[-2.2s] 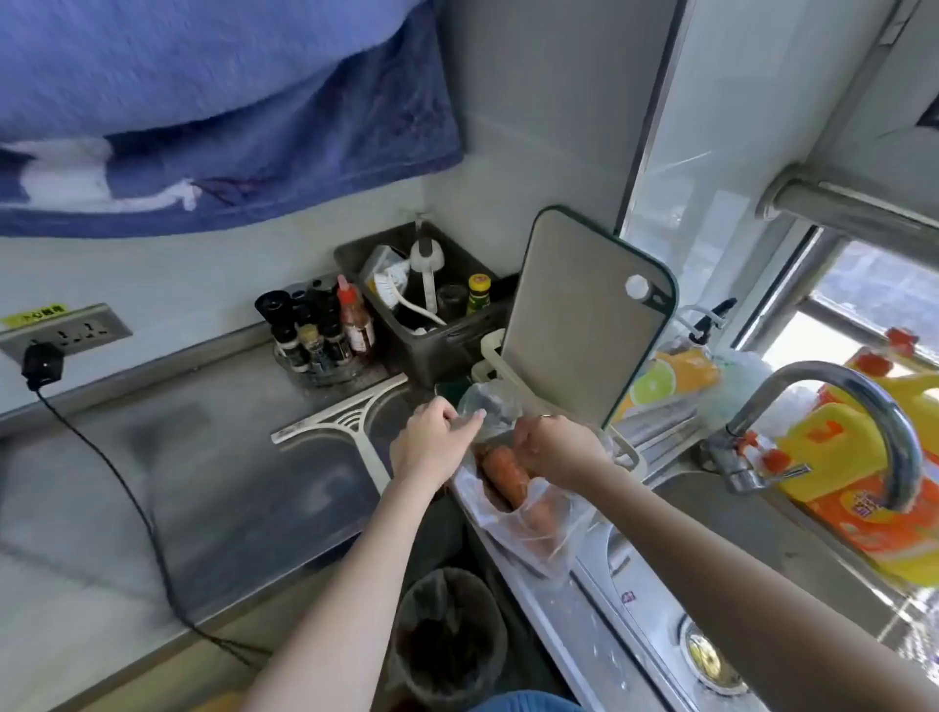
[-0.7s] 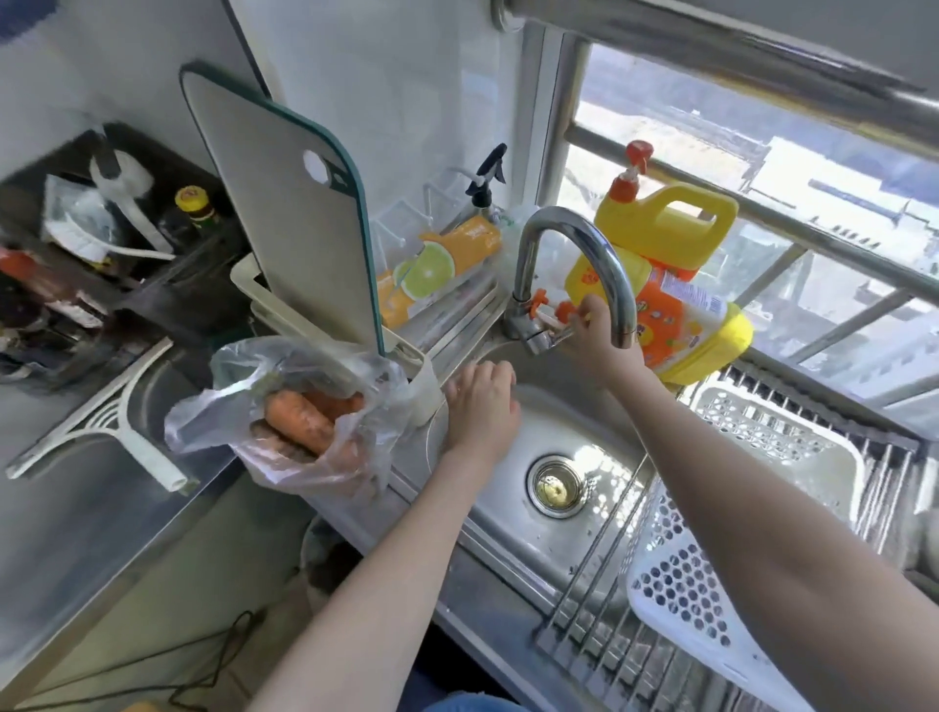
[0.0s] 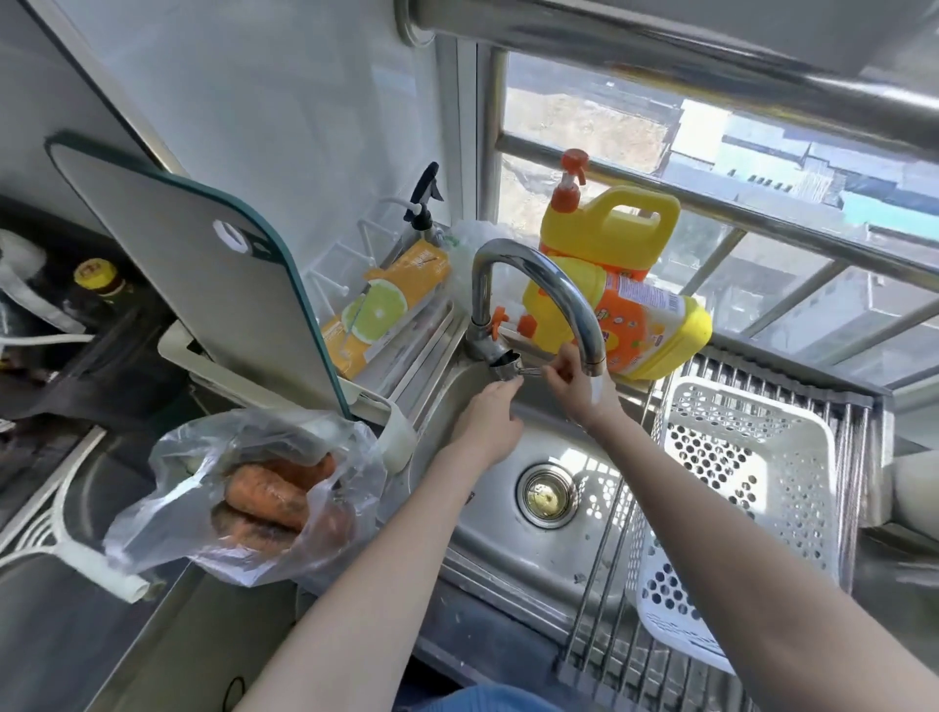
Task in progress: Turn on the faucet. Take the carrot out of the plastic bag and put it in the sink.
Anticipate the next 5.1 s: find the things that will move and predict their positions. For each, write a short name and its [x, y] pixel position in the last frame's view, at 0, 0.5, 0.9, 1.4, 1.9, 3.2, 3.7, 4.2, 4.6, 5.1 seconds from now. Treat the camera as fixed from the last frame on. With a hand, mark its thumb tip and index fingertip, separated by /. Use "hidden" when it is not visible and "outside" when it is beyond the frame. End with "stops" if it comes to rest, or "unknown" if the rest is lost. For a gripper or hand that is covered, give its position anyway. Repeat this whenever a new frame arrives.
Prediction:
clear plastic bag: [257, 496] [257, 496] [257, 496] [257, 496] [230, 482] [302, 481] [294, 488] [292, 497] stops
thick blunt carrot: [268, 495] [268, 495] [268, 495] [268, 495] [268, 495] [466, 467] [541, 464] [544, 486] [543, 482] [512, 523]
left hand: [512, 414]/[517, 372] [496, 428]/[506, 405] [478, 470]/[486, 466] [459, 520]/[467, 506] [240, 519]/[237, 511] [200, 495]/[166, 448] [203, 506]/[162, 468] [230, 502]/[194, 465] [237, 503]/[200, 466] [242, 502]/[206, 467]
right hand: [550, 368]/[559, 377] [546, 370]/[552, 377] [552, 497]/[547, 481] [511, 505]/[508, 480] [254, 467]/[242, 469] [493, 427]/[519, 415] [529, 454]/[552, 429] [533, 479]/[549, 464] [531, 468]/[553, 458] [562, 461]/[549, 462]

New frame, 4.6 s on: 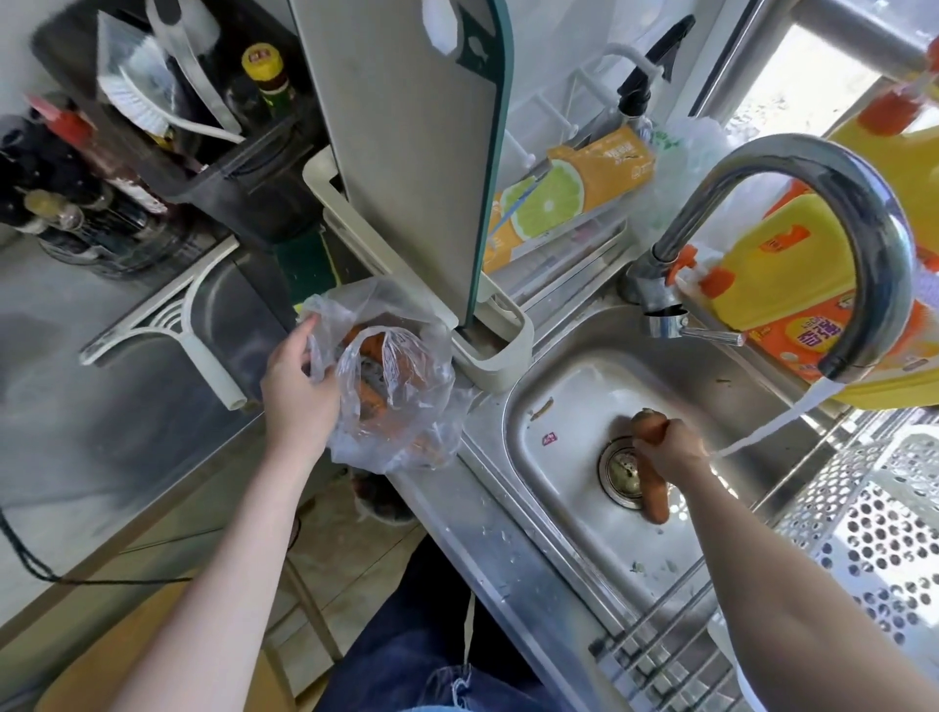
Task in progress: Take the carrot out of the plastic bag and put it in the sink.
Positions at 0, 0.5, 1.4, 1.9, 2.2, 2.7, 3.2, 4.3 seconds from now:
clear plastic bag: [386, 379] [388, 378] [427, 359] [425, 367] [414, 375] [412, 368] [406, 385] [459, 384]
thick blunt carrot: [651, 467] [596, 485] stops
tapered carrot with thin root: [381, 346] [381, 346] [364, 346] [354, 346] [362, 357] [375, 374] [351, 365] [670, 412]
left hand: [339, 362]/[314, 312] [344, 363]/[319, 315] [299, 345]/[301, 322] [309, 328]/[303, 293] [284, 311]/[301, 291] [309, 333]/[316, 308] [302, 317]/[317, 302] [390, 339]/[380, 329]
right hand: [632, 441]/[660, 440] [670, 447]/[654, 442] [348, 358]/[346, 338] [370, 355]/[381, 342] [371, 357]/[392, 349] [349, 346]/[369, 356] [333, 359]/[343, 351] [715, 381]/[722, 372]

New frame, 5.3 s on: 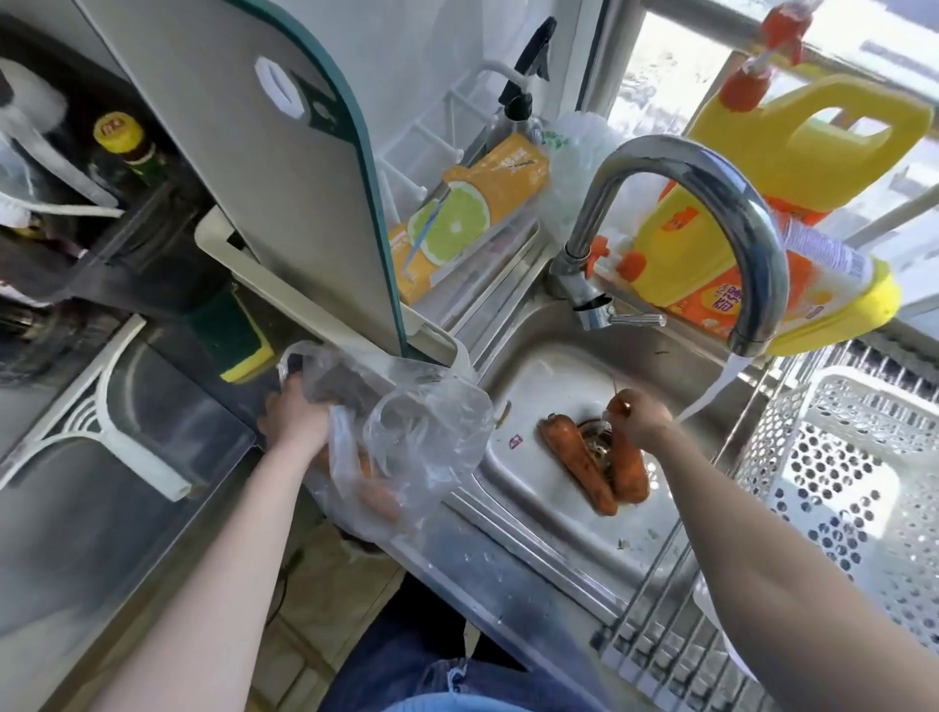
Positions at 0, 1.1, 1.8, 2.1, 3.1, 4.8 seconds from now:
clear plastic bag: [399, 436] [407, 414] [433, 403] [437, 418] [395, 386] [289, 414]
tapered carrot with thin root: [627, 452] hidden [604, 441] stops
long dark-spotted carrot: [367, 484] [367, 484] [336, 439] [297, 457] [587, 473] [642, 417]
left hand: [319, 398]/[305, 383] [263, 416]/[274, 399] [291, 417]/[298, 390] [266, 413]/[277, 382] [193, 355]/[211, 372] [513, 374]/[515, 353]
right hand: [609, 412]/[616, 410] [375, 345]/[318, 359] [310, 419]/[341, 396] [293, 457]/[294, 424] [597, 464]/[605, 380] [623, 406]/[661, 391]

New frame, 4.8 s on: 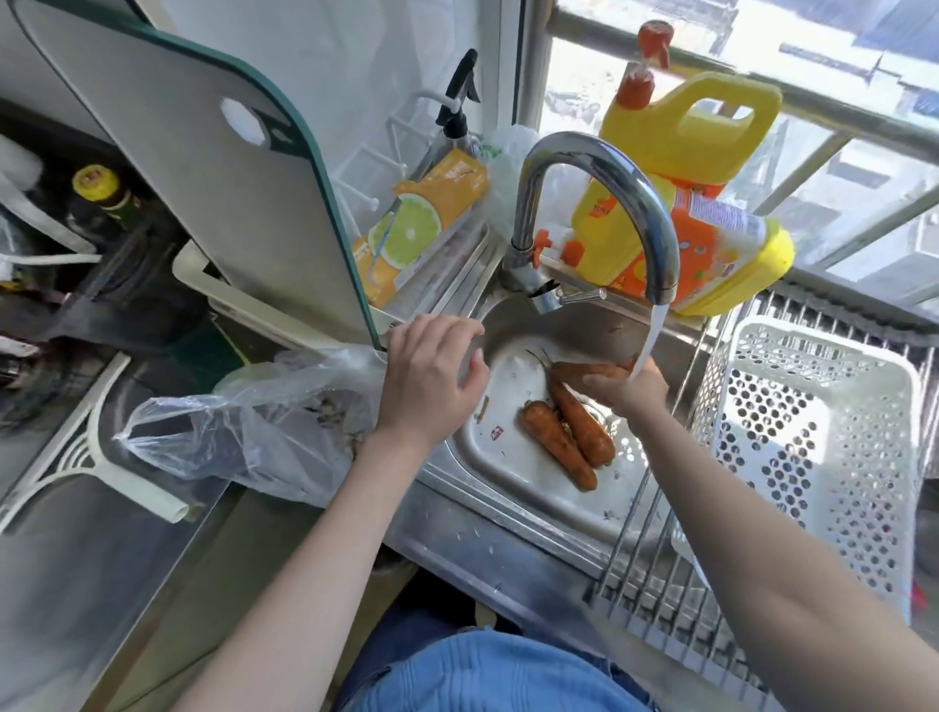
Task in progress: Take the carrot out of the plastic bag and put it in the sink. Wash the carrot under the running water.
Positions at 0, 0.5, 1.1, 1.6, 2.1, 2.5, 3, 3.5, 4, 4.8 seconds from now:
thick blunt carrot: [558, 445] [558, 445] [558, 445] [558, 445] [558, 445] [565, 450] [551, 436] [596, 410] [606, 372] [614, 362]
long dark-spotted carrot: [594, 377] [597, 385] [641, 356] stops
left hand: [473, 350]/[474, 334] [514, 361]/[518, 347] [554, 347]/[564, 342] [608, 350]/[627, 371] [548, 405]/[534, 385] [528, 420]/[551, 395] [545, 462]/[521, 450] [617, 437]/[621, 428] [617, 402]/[606, 405] [633, 388]/[628, 384]
right hand: [585, 380]/[617, 363] [606, 411]/[604, 408] [612, 360]/[610, 362] [639, 340]/[607, 382] [558, 411]/[569, 397] [595, 397]/[591, 400] [587, 417]/[580, 410] [656, 299]/[636, 341] [629, 309]/[635, 330] [629, 293]/[631, 307]

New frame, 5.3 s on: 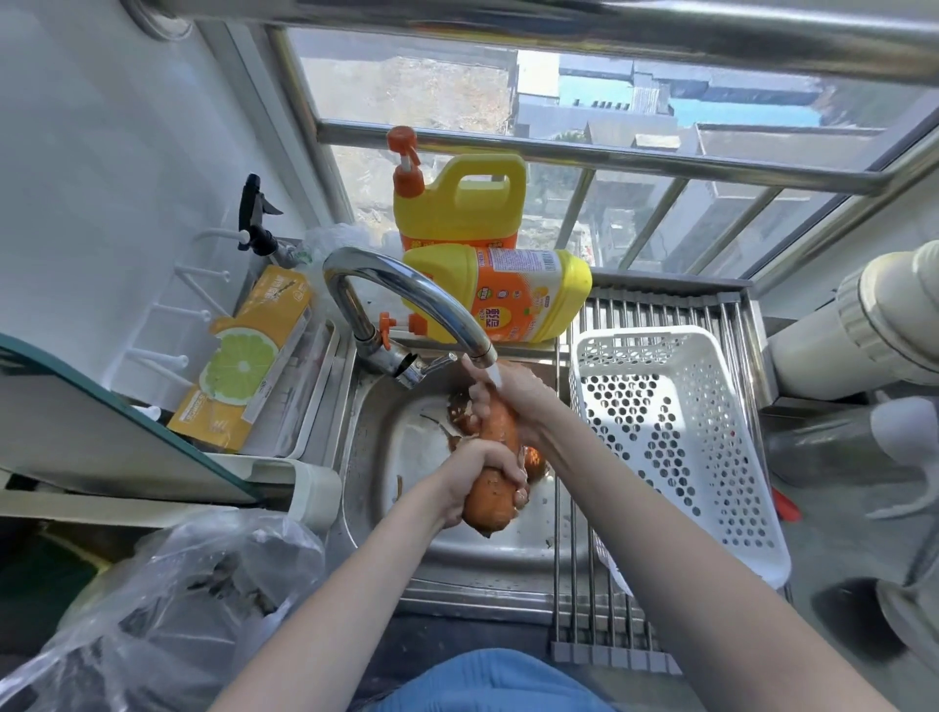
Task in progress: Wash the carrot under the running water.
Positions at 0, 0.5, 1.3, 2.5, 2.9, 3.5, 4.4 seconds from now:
thick blunt carrot: [494, 458] [488, 454] [478, 449] [478, 442] [487, 406] [484, 442] [472, 441]
left hand: [526, 485]/[522, 474] [516, 471]/[507, 466] [505, 490]/[498, 473] [516, 457]/[505, 454] [483, 412]/[473, 394] [518, 458]/[513, 453] [499, 461]/[485, 459]
right hand: [465, 370]/[477, 381] [488, 365]/[489, 372] [510, 355]/[460, 375] [474, 363]/[478, 376] [485, 358]/[494, 371] [480, 356]/[481, 374] [507, 347]/[489, 369]

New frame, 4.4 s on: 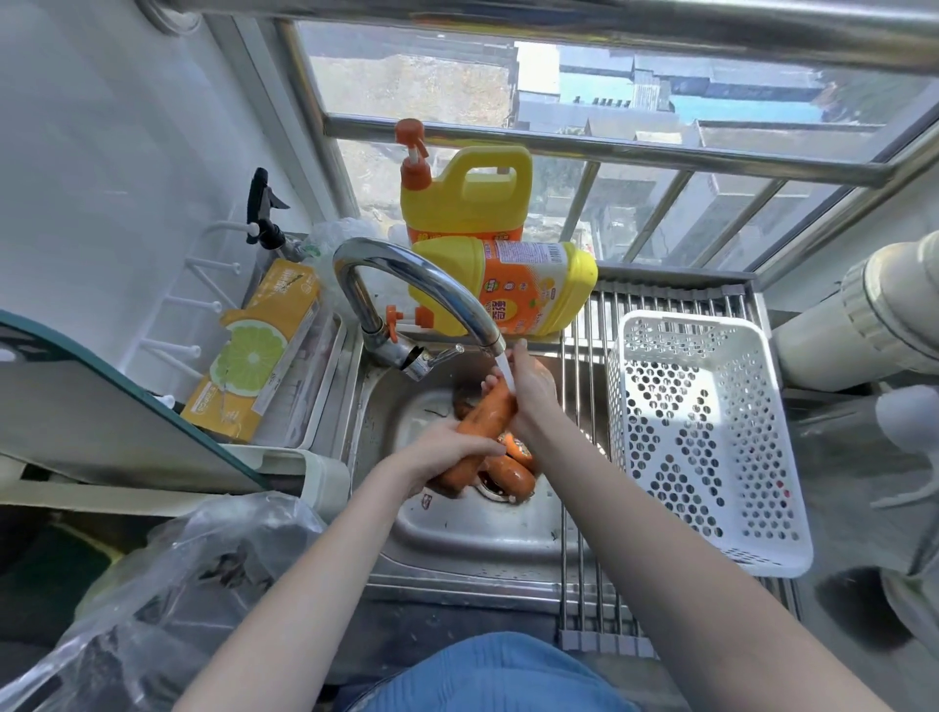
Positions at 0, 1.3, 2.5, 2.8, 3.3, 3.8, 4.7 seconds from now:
left hand: [505, 451]/[491, 450] [514, 459]/[507, 463] [506, 473]/[498, 472] [503, 453]/[492, 453] [512, 454]/[509, 456] [491, 450]/[480, 444] [489, 452]/[484, 449]
right hand: [513, 339]/[496, 361] [492, 356]/[488, 372] [479, 351]/[485, 373] [488, 354]/[490, 370] [483, 352]/[486, 366] [513, 349]/[507, 375] [459, 372]/[494, 371]

